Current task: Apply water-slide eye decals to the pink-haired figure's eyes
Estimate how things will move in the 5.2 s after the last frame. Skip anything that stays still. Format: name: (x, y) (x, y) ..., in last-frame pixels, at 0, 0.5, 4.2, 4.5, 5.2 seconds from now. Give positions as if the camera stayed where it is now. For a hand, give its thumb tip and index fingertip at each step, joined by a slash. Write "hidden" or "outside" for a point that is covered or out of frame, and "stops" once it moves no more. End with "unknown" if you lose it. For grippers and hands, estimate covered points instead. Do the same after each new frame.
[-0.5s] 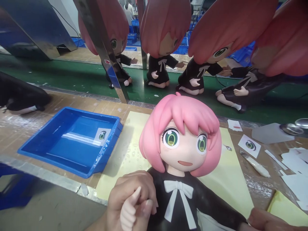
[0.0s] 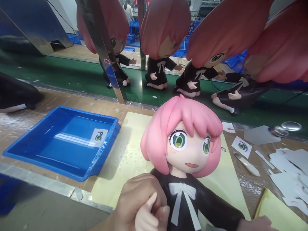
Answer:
pink-haired figure in black dress: (183, 166) (181, 152) hidden (179, 151) (174, 151)
white wiping tissue: hidden (199, 157) hidden (201, 153) (195, 139)
left hand: (165, 197)/(158, 213) (214, 141)/(187, 143) unknown

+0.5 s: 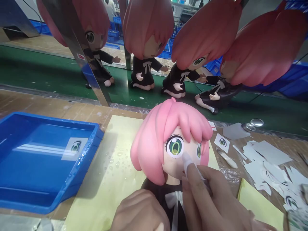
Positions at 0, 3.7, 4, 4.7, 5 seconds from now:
pink-haired figure in black dress: (171, 160) hidden (168, 158) (163, 159) (163, 158)
white wiping tissue: (189, 164) hidden (191, 160) (184, 146) (187, 148)

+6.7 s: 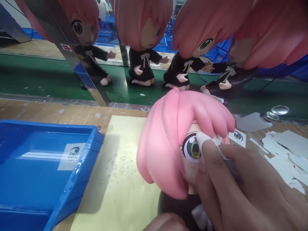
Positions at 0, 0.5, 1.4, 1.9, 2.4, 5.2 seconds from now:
pink-haired figure in black dress: (177, 160) (178, 160) (178, 162) (190, 182) (190, 182) (188, 164)
white wiping tissue: (206, 141) (207, 144) (190, 156) (210, 182) (199, 157) hidden
left hand: (185, 148)/(205, 160) (188, 129)/(198, 144) (214, 143)/(216, 172) outside unknown
right hand: (197, 162)/(202, 141) (195, 173)/(200, 149) (196, 185)/(192, 171) (216, 212)/(210, 191) (194, 187)/(195, 167) unknown

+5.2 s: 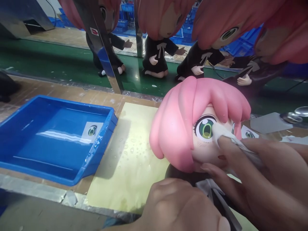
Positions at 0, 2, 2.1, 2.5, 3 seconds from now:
pink-haired figure in black dress: (195, 148) (194, 148) (200, 158) hidden hidden
white wiping tissue: hidden (208, 164) (230, 181) hidden hidden
left hand: (196, 111)/(203, 116) (186, 169)/(212, 188) unknown

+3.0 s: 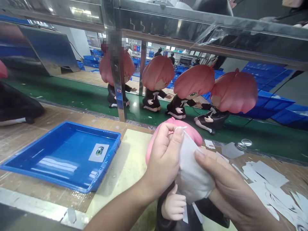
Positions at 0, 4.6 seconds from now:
white wiping tissue: (193, 170) (194, 162)
right hand: (194, 152)/(174, 150) (185, 167)/(191, 173)

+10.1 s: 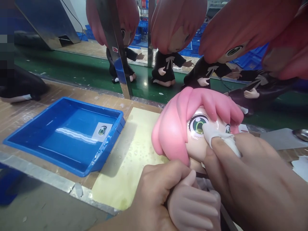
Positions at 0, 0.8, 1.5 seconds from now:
left hand: (209, 192)/(186, 211) (209, 188)/(194, 202) (217, 196)/(189, 209)
right hand: (219, 161)/(211, 167) (221, 158)/(209, 145) unknown

